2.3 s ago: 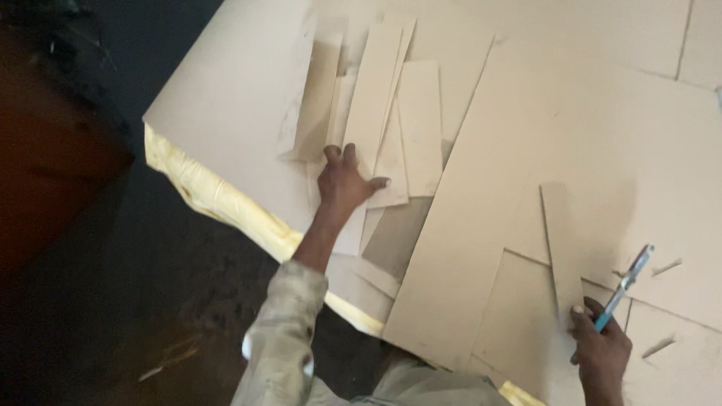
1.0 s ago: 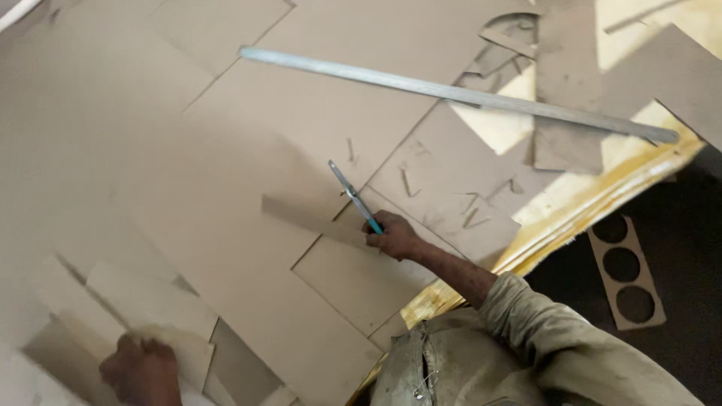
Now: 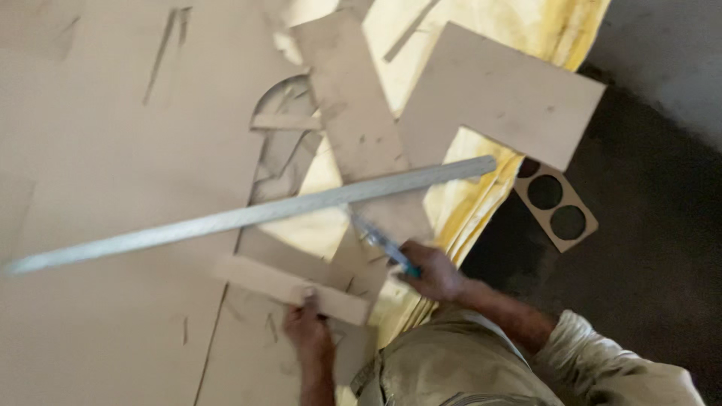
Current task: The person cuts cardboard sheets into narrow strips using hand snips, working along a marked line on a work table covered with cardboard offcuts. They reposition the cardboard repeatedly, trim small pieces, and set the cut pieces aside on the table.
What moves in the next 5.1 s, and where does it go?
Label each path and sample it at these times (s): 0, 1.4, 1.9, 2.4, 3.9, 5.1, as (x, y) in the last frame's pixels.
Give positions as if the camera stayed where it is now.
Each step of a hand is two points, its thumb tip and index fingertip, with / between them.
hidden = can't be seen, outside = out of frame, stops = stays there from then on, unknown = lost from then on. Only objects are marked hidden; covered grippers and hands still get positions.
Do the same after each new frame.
teal-handled metal snips: (381, 242) outside outside outside (384, 241) (359, 286)
narrow cardboard strip: (293, 289) (216, 311) (216, 311) (216, 311) hidden hidden
long steel ruler: (257, 214) (259, 256) (214, 297) (348, 281) stops
large notched cardboard sheet: (496, 96) hidden hidden outside (323, 161) (323, 188)
wide rectangular cardboard panel: hidden hidden hidden hidden (195, 315) (242, 317)
wide stained cardboard strip: (361, 124) hidden hidden (257, 182) stops
left hand: (305, 293)/(308, 287) (381, 285)/(320, 269) (398, 263)/(361, 266) (388, 170)/(417, 121) (285, 302)/(292, 282) (305, 297)/(325, 278)

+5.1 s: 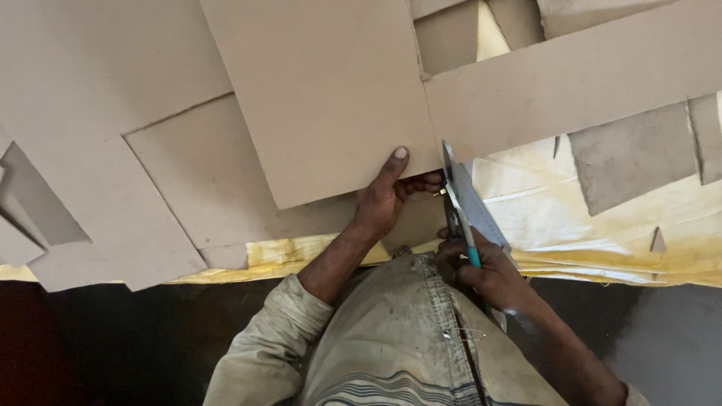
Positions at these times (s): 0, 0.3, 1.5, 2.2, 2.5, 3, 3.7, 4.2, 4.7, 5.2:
teal-handled metal snips: (457, 209) (455, 204) (448, 206) (459, 218) (458, 212) (457, 208) (446, 199) (433, 177) (502, 197) (568, 212)
large notched cardboard sheet: (570, 88) (569, 86) (581, 77) (630, 73) (598, 83) (591, 88) (604, 87) (620, 80) (677, 67) (699, 64)
wide rectangular cardboard panel: (322, 85) (323, 86) (315, 73) (303, 26) (303, 57) (309, 68) (309, 76) (301, 59) outside (232, 64)
left hand: (401, 151)/(427, 155) (401, 154)/(424, 154) (400, 141)/(414, 145) (415, 166)/(430, 142) (416, 183)/(424, 160) (417, 181)/(423, 160) (416, 197)/(420, 170) (405, 196)/(412, 169) (305, 110)/(313, 64) (443, 146)/(375, 89)
right hand: (466, 279)/(443, 263) (460, 270)/(450, 264) (450, 272)/(442, 263) (463, 299)/(458, 289) (470, 296)/(459, 283) (473, 292)/(467, 288) (452, 263)/(455, 261) (433, 236)/(434, 233) (478, 272)/(461, 258) (520, 269)/(509, 246)

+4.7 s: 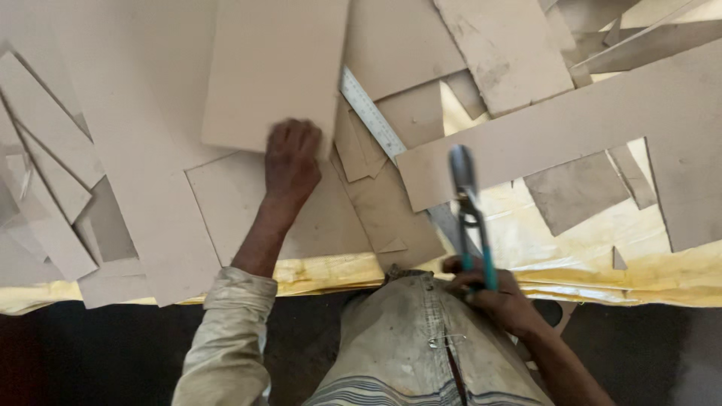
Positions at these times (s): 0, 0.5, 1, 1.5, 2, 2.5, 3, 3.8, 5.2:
teal-handled metal snips: (470, 217) (527, 234) (490, 266) (456, 286) (436, 276) (434, 282) (436, 282) (433, 284) (420, 249)
large notched cardboard sheet: (581, 122) (595, 119) (580, 129) (512, 148) (493, 155) (493, 160) (489, 159) (492, 158) (495, 150)
wide rectangular cardboard panel: (276, 62) (267, 127) stops
left hand: (322, 158)/(328, 126) (426, 184)/(373, 145) (414, 176)/(410, 177) (389, 195)/(395, 189) (377, 210)/(384, 199) (381, 218)/(390, 212) (382, 223)/(390, 216) (382, 220)/(392, 227) (386, 234)/(393, 251)
right hand: (464, 291)/(449, 280) (508, 299)/(497, 279) (527, 345)/(496, 305) (488, 367)/(468, 347) (460, 356)/(439, 336) (452, 362)/(433, 328) (451, 356)/(429, 332) (444, 340)/(439, 332) (436, 304)/(433, 298)

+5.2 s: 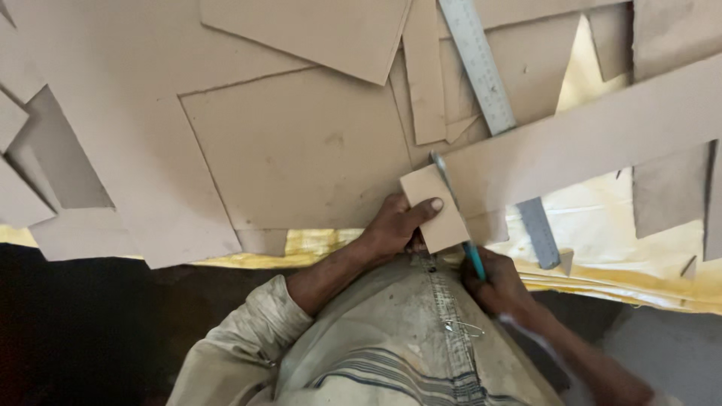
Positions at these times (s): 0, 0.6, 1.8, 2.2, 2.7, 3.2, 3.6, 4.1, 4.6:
teal-handled metal snips: (459, 217) (514, 262) (462, 264) (462, 261) (465, 263) (463, 253) (471, 260) (472, 255) (475, 250)
large notched cardboard sheet: (626, 126) (637, 126) (599, 133) (596, 130) (596, 128) (601, 125) (609, 123) (603, 126) (606, 129)
small cardboard rectangle: (434, 209) (303, 167) stops
left hand: (439, 205)/(440, 223) (403, 223)/(394, 205) (423, 195)/(433, 194) (423, 198)/(435, 197) (422, 202)/(435, 199) (426, 192)/(436, 194) (434, 187)/(441, 187) (438, 197)/(441, 202) (443, 207)/(445, 214)
right hand: (470, 280)/(467, 273) (513, 334)/(500, 311) (468, 339)/(460, 328) (469, 335)/(465, 331) (477, 343)/(467, 330) (470, 314)/(464, 296) (478, 330)/(467, 307) (477, 315)/(474, 312) (469, 305)/(471, 296)

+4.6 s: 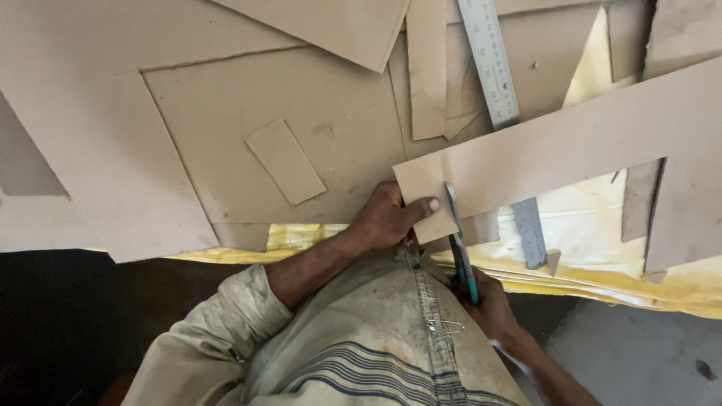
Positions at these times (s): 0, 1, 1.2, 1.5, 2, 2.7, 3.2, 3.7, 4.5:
teal-handled metal snips: (461, 242) (453, 200) (452, 204) (504, 231) (484, 265) (458, 242) stops
large notched cardboard sheet: (609, 132) (629, 95) (639, 90) (639, 90) (652, 93) (603, 98) (593, 97) stops
small cardboard rectangle: hidden (416, 203) (348, 172) (275, 159) stops
left hand: (435, 202)/(436, 208) (434, 198)/(435, 205) (367, 171)/(367, 172) (320, 177)/(292, 192) (451, 166)/(451, 165) (416, 162)/(430, 165) (412, 165)/(422, 170) (400, 150)/(415, 161) (411, 167)/(419, 171)
right hand: (452, 297)/(455, 288) (463, 260)/(459, 256) (471, 270)/(461, 264) (494, 309)/(484, 295) (490, 342)/(480, 328) (470, 320)/(452, 277) (467, 313)/(462, 300) (457, 300)/(455, 285) (462, 302)/(458, 296)

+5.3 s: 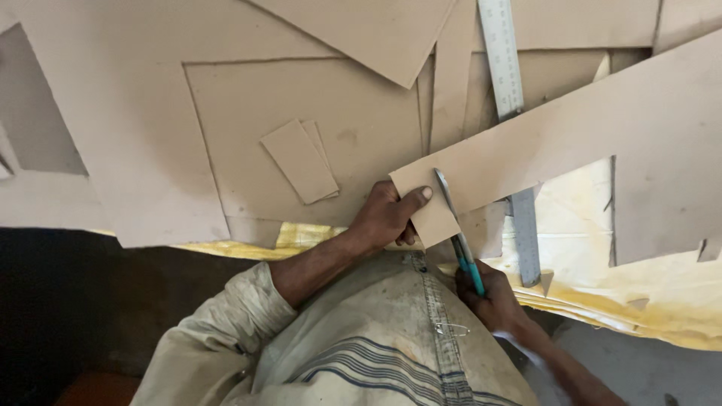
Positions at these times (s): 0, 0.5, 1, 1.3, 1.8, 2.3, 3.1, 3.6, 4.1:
teal-handled metal snips: (460, 232) (456, 206) (481, 235) (504, 251) (457, 261) (452, 247) (448, 244) (453, 251) (460, 242)
large notched cardboard sheet: (592, 122) (598, 106) (601, 98) (602, 100) (559, 102) (552, 108) (551, 117) (554, 119) (561, 115)
small cardboard rectangle: (425, 205) (421, 195) (294, 159) (293, 167) stops
left hand: (427, 190)/(428, 208) (426, 184)/(430, 201) (293, 155)/(258, 166) (443, 200)/(428, 194) (404, 163)/(416, 162) (399, 162)/(413, 162) (404, 173)/(413, 175) (409, 176)/(415, 178) (411, 178)/(418, 186)
right hand: (467, 295)/(462, 289) (465, 269)/(463, 266) (479, 307)/(466, 286) (497, 329)/(485, 304) (472, 342)/(458, 306) (467, 327)/(456, 318) (459, 308)/(454, 304) (460, 308)/(451, 294) (467, 309)/(461, 292)

